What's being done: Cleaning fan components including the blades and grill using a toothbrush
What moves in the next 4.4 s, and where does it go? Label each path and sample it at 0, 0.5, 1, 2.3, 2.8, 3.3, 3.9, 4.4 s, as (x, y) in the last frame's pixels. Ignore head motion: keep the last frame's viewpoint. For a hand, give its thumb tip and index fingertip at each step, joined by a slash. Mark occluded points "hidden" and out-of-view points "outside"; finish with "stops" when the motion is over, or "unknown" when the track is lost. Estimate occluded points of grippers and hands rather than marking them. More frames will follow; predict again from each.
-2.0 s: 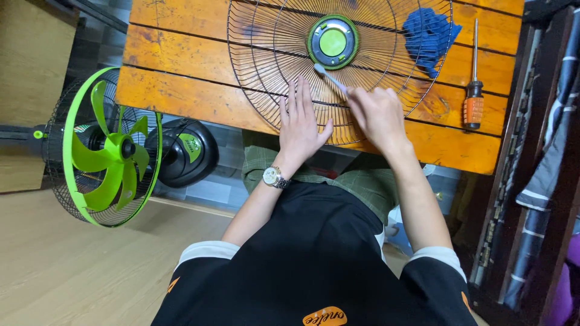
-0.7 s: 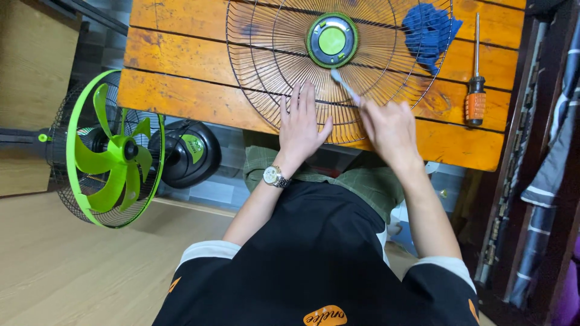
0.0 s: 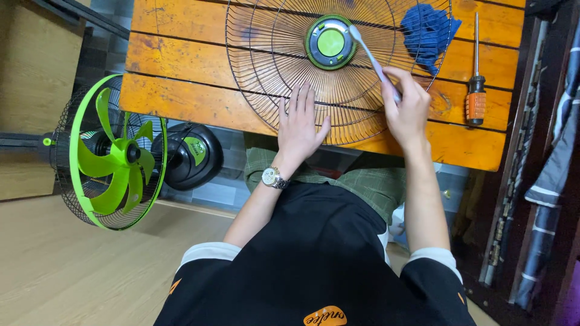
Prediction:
light purple toothbrush: (375, 63) (356, 67) (345, 76) (343, 80) (352, 107) (354, 106) (362, 65) (359, 67)
left hand: (328, 118)/(313, 91) (312, 114)/(302, 87) (344, 118)/(323, 97) (336, 121)/(317, 88) (335, 119)/(315, 85) (335, 119)/(316, 86) (327, 119)/(313, 82) (313, 108)/(305, 74)
right hand: (383, 83)/(383, 70) (363, 88)/(362, 76) (352, 98)/(352, 84) (354, 101)/(348, 89) (369, 125)/(361, 117) (368, 127)/(364, 122) (371, 89)/(372, 71) (364, 91)/(367, 78)

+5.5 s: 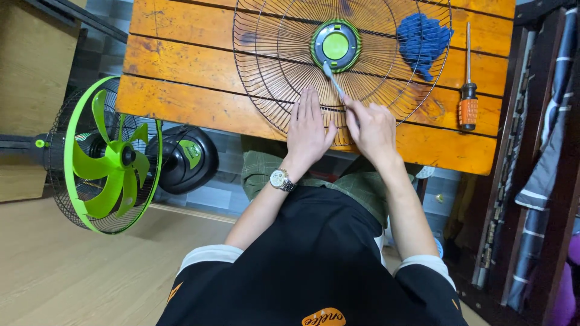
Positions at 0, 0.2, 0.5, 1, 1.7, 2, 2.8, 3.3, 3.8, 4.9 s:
light purple toothbrush: (339, 89) (336, 107) (344, 113) (345, 99) (354, 90) (359, 114) (358, 98) (361, 103) (357, 118) (347, 88)
left hand: (333, 120)/(315, 91) (330, 122)/(315, 92) (332, 124)/(316, 91) (332, 123)/(317, 91) (332, 124)/(316, 93) (332, 122)/(316, 92) (332, 123)/(316, 93) (333, 123)/(317, 92) (333, 121)/(317, 92) (322, 117)/(312, 84)
right hand: (348, 112)/(346, 106) (345, 126)/(344, 122) (362, 130)/(358, 125) (358, 118)/(351, 111) (368, 114)/(362, 104) (376, 131)/(371, 124) (372, 119)/(367, 108) (378, 123)/(369, 114) (373, 137)/(368, 130) (355, 110)/(352, 96)

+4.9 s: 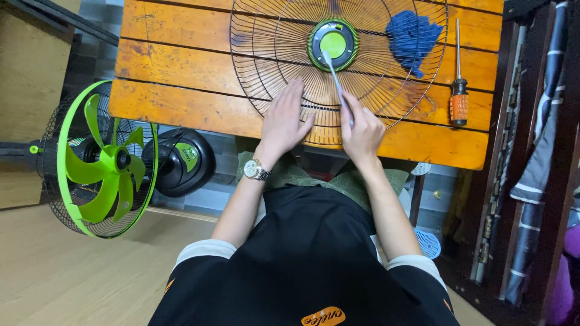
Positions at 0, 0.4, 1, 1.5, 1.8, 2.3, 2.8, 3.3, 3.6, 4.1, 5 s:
light purple toothbrush: (338, 86) (331, 88) (332, 90) (339, 84) (334, 96) (349, 83) (351, 111) (341, 118) (351, 88) (355, 107) (335, 85)
left hand: (314, 116)/(303, 83) (330, 114)/(308, 87) stops
right hand: (346, 108)/(343, 94) (336, 108)/(335, 93) (344, 110)/(340, 96) (355, 105)/(346, 93) (348, 118)/(341, 111) (362, 104)/(355, 93) (366, 128)/(361, 122) (356, 134)/(350, 129) (365, 109)/(359, 97) (371, 127)/(365, 116) (348, 104)/(342, 93)

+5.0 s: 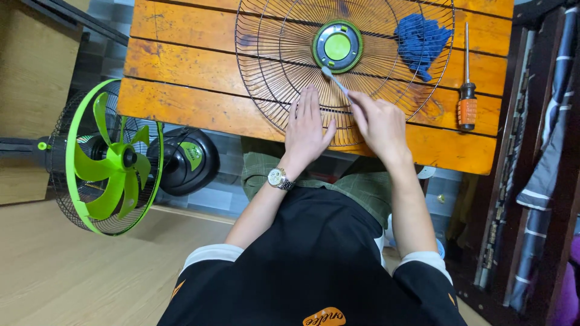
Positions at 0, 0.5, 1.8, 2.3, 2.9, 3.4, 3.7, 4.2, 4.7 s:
light purple toothbrush: (343, 88) (338, 87) (371, 109) (360, 85) (364, 115) (354, 95) (346, 93) (339, 104) (354, 96)
left hand: (335, 120)/(317, 90) (333, 120)/(314, 86) (335, 121)/(324, 97) (336, 121)/(325, 99) (328, 121)/(323, 97) (309, 117)/(309, 93) (315, 115)/(306, 93) (336, 123)/(318, 95) (335, 126)/(314, 93)
right hand: (355, 107)/(349, 96) (351, 106)/(345, 96) (382, 127)/(379, 121) (372, 102)/(368, 92) (377, 132)/(374, 125) (362, 111)/(361, 103) (355, 111)/(354, 104) (347, 122)/(347, 117) (367, 115)/(366, 109)

